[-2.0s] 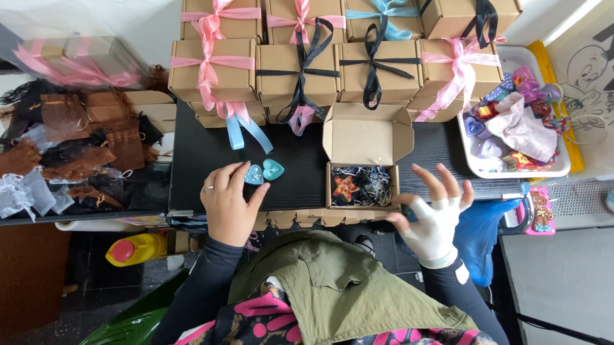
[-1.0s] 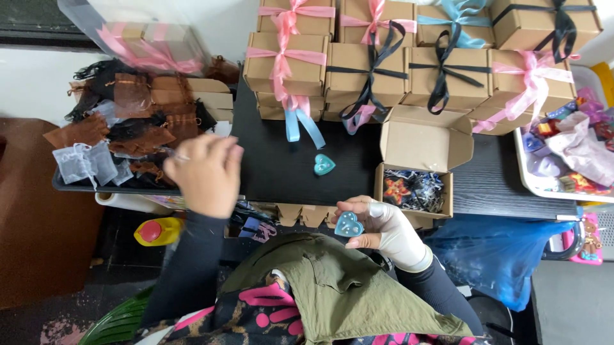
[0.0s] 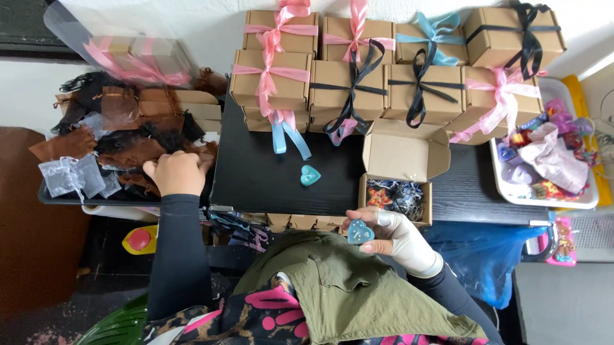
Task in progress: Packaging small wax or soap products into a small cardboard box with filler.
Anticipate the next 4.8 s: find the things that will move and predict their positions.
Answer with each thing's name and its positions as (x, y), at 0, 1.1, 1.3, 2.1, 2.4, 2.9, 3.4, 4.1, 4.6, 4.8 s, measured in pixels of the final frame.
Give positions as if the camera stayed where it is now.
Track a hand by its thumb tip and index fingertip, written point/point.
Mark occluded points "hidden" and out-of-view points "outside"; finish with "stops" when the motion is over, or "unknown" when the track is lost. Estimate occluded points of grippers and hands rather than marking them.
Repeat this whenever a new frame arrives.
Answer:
blue heart-shaped wax piece: (360, 232) (367, 223) (365, 221) (363, 224) (363, 226) (361, 228) (368, 229) (384, 222) (375, 231) (405, 245)
sheer white drawstring pouch: hidden hidden hidden (166, 149) (164, 136) (178, 128) (347, 199) (363, 202) (363, 201) (358, 215)
sheer white drawstring pouch: hidden hidden hidden hidden hidden hidden (322, 209) (272, 162) stops
left hand: (199, 163)/(195, 166) (193, 145)/(188, 136) (117, 155)/(94, 147) (152, 143)/(151, 134) (165, 140)/(159, 147) (173, 135)/(181, 139) (319, 208)/(331, 202) (266, 157)/(242, 135) (341, 208)/(330, 202) (333, 213)/(331, 206)
right hand: (363, 250)/(351, 215) (371, 239)/(358, 207) (369, 237)/(357, 205) (366, 240)/(355, 208) (366, 240)/(355, 209) (364, 244)/(352, 212) (375, 251)/(359, 214) (387, 242)/(378, 208) (376, 254)/(370, 214) (418, 267)/(394, 229)

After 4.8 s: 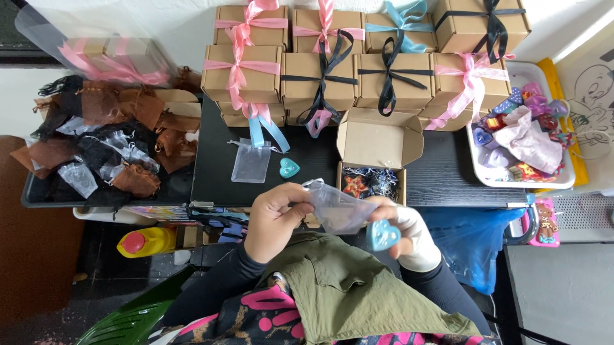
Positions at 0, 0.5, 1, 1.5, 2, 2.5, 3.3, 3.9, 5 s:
blue heart-shaped wax piece: (384, 235) (342, 236) (350, 254) (360, 226) (332, 223) (323, 241) (316, 240) (310, 219) (392, 186)
sheer white drawstring pouch: (338, 208) (320, 234) (316, 239) (325, 227) (328, 224) (325, 231) (321, 231) (314, 220) (397, 186)
left hand: (313, 207)/(311, 200) (327, 213)/(317, 208) (309, 206)/(328, 192) (326, 245)/(332, 214) (338, 236)/(331, 216) (328, 232)/(335, 216) (306, 194)/(327, 179) (293, 180)/(313, 168) (365, 215)/(360, 207)
right hand: (397, 256)/(372, 220) (349, 260)/(334, 226) (358, 280)/(340, 246) (362, 254)/(356, 211) (333, 256)/(338, 224) (342, 241)/(348, 233) (346, 229)/(342, 217) (365, 235)/(370, 238) (401, 180)/(407, 176)

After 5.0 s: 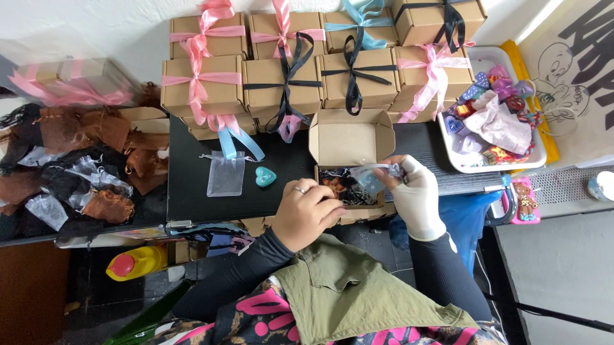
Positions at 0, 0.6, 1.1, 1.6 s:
blue heart-shaped wax piece: (367, 179) (359, 196) (357, 199) hidden
sheer white drawstring pouch: (372, 178) (363, 193) stops
left hand: (342, 211)/(337, 204) (336, 215)/(335, 206) (336, 208)/(332, 196) (346, 195)/(354, 193)
right hand: (376, 172)/(381, 167) (365, 187)/(371, 179) (355, 195)/(364, 170) (364, 205)/(370, 189)

